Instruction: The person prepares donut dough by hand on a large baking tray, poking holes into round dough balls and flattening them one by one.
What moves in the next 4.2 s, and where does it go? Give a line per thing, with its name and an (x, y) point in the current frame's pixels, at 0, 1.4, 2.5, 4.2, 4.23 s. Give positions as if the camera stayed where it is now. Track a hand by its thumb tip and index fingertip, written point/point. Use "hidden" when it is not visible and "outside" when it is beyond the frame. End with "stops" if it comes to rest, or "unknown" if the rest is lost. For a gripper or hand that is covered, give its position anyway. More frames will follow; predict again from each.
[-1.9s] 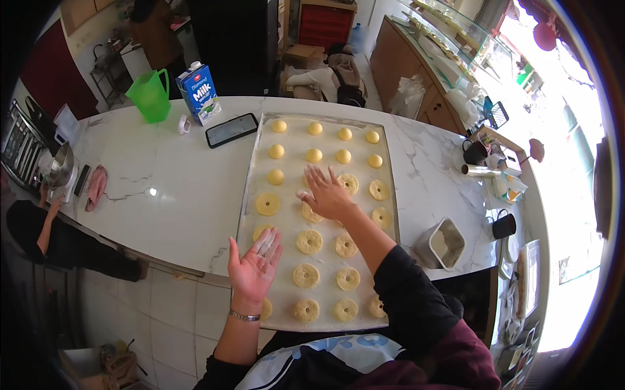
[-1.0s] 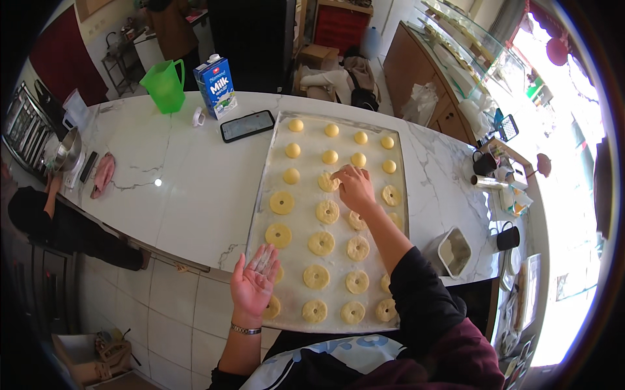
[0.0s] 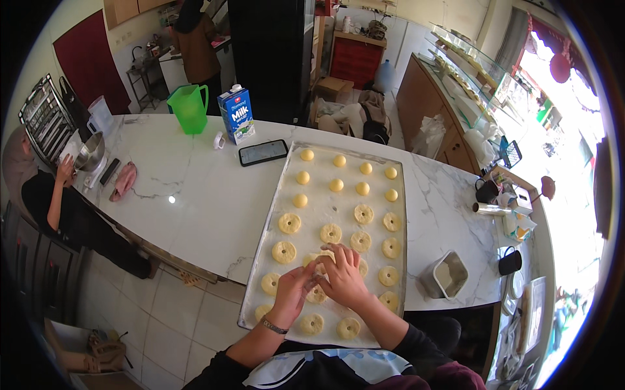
yellow donut dough piece: (323, 258) (352, 279) (348, 287) (347, 283) (348, 281)
left hand: (310, 268)/(316, 267) (335, 270)/(335, 259) (343, 271)/(345, 270) stops
right hand: (318, 279)/(319, 261) (348, 277)/(346, 261) (353, 277)/(349, 265) stops

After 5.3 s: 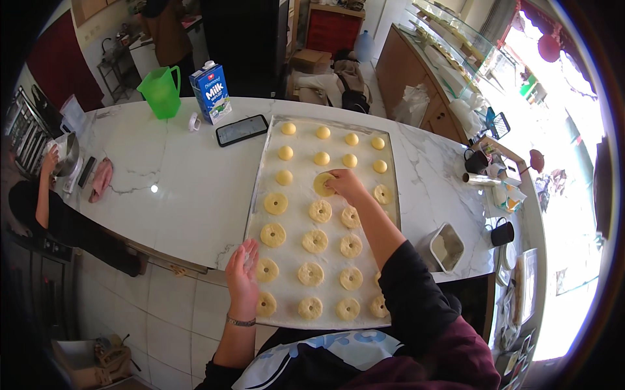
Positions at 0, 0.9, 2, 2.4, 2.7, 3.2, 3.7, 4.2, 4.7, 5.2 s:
yellow donut dough piece: (283, 177) (283, 177) (282, 178) (284, 178) (282, 180) (288, 225) (325, 234) (342, 245) (354, 260) (356, 268)
left hand: (240, 248)/(249, 242) (257, 237)/(266, 234) (224, 266)/(255, 255) (223, 267)/(247, 256) (227, 269)/(250, 258) (258, 253)/(268, 246) (307, 236)/(312, 233) (323, 240)/(318, 224) (328, 245)/(328, 233) (333, 253)/(333, 243)
right hand: (325, 185)/(323, 177) (438, 251)/(438, 251) (280, 194)/(282, 172) (299, 178)/(291, 175) (293, 184)/(288, 179) (279, 237)/(280, 226) (316, 257)/(319, 239) (340, 248)/(338, 229) (350, 255)/(346, 237) (354, 261)/(351, 244)

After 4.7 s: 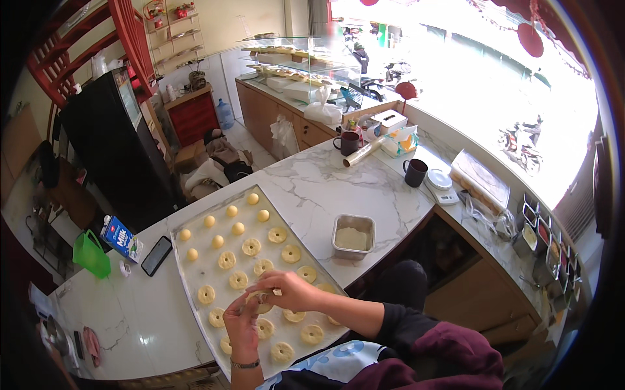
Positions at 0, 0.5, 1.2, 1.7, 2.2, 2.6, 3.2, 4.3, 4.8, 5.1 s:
yellow donut dough piece: (259, 301) (262, 306) (263, 311) (267, 308) (259, 308) (250, 319) (208, 266) (198, 273) stops
left hand: (249, 301)/(245, 293) (254, 305)/(252, 297) (259, 302)/(263, 299) (260, 299)/(266, 298) (254, 301)/(260, 300) (247, 310)/(256, 310) (205, 356)/(210, 348) (226, 303)/(239, 298) (227, 277)/(259, 265) (219, 308)/(242, 296)
right hand: (264, 299)/(251, 288) (271, 301)/(259, 291) (274, 300)/(265, 293) (276, 296)/(268, 289) (271, 297)/(262, 290) (263, 307)/(251, 298) (213, 268)/(211, 263) (357, 237)/(354, 234) (262, 240)/(265, 220) (259, 230)/(263, 213)

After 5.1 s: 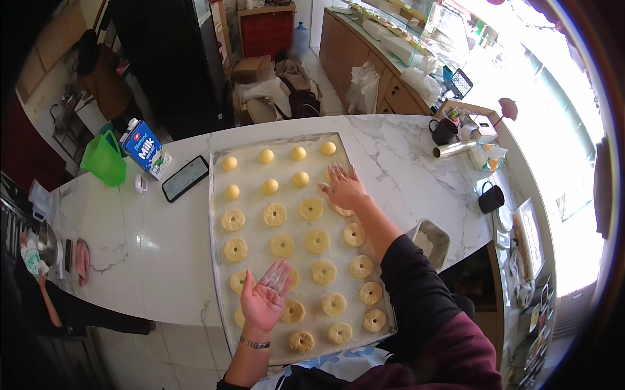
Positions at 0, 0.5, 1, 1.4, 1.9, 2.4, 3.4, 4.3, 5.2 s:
yellow donut dough piece: (334, 175) (336, 174) (336, 176) (332, 187) (320, 261) (317, 279) (323, 294) (339, 299) (339, 308)
left hand: (247, 271)/(279, 263) (244, 274)/(267, 265) (247, 275)/(268, 267) (272, 272)/(292, 267) (306, 262)/(312, 262) (311, 275)/(307, 264) (308, 285)/(309, 275) (320, 287)/(322, 283) (323, 291)/(325, 287)
right hand: (321, 187)/(331, 167) (344, 177)/(340, 166) (340, 182)/(337, 177) (322, 197)/(325, 187) (319, 280)/(320, 263) (327, 280)/(319, 265) (333, 291)/(323, 276) (341, 293)/(333, 279) (343, 298)/(333, 284)

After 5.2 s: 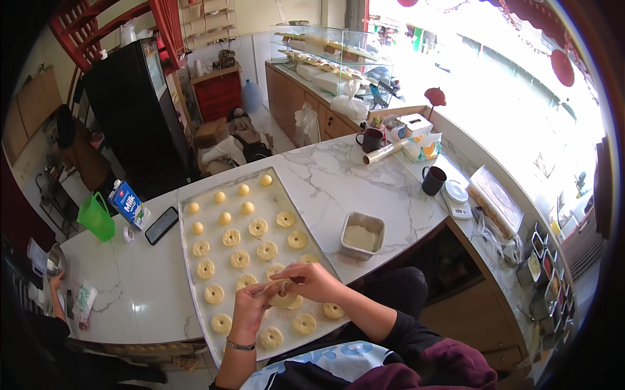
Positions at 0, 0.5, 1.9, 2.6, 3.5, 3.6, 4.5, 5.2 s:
yellow donut dough piece: (282, 294) (281, 293) (273, 285) (280, 293) (270, 286) (273, 293) (277, 296) (270, 289)
right hand: (287, 289)/(273, 276) (290, 287)/(276, 273) (286, 281)/(266, 264) (288, 285)/(270, 273) (285, 282)/(271, 266) (283, 286)/(268, 268) (285, 295)/(265, 282) (283, 283)/(270, 269)

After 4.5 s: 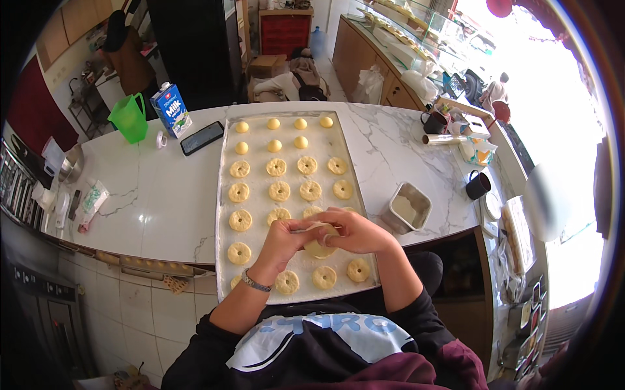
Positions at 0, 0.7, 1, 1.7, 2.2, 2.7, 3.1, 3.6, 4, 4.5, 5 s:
yellow donut dough piece: (319, 240) (314, 231) (315, 235) (306, 244) (306, 252) (321, 259) (343, 259) (343, 169) (332, 147) (332, 142) (332, 142)
left hand: (321, 231)/(320, 229) (308, 220)/(313, 222) (309, 225)/(314, 226) (316, 267)/(305, 220) (315, 278)/(313, 227) (327, 221)/(320, 193) (308, 199)/(306, 186) (203, 220)/(204, 215) (158, 252)/(161, 251) (188, 220)/(192, 220) (223, 212)/(229, 211)
right hand: (325, 241)/(308, 222) (326, 229)/(317, 210) (323, 233)/(316, 210) (319, 237)/(307, 231) (315, 249)/(307, 239) (333, 258)/(326, 247) (362, 251)/(348, 247) (346, 171)/(341, 166) (335, 147)/(332, 142) (413, 204)/(414, 206) (408, 215)/(407, 215)

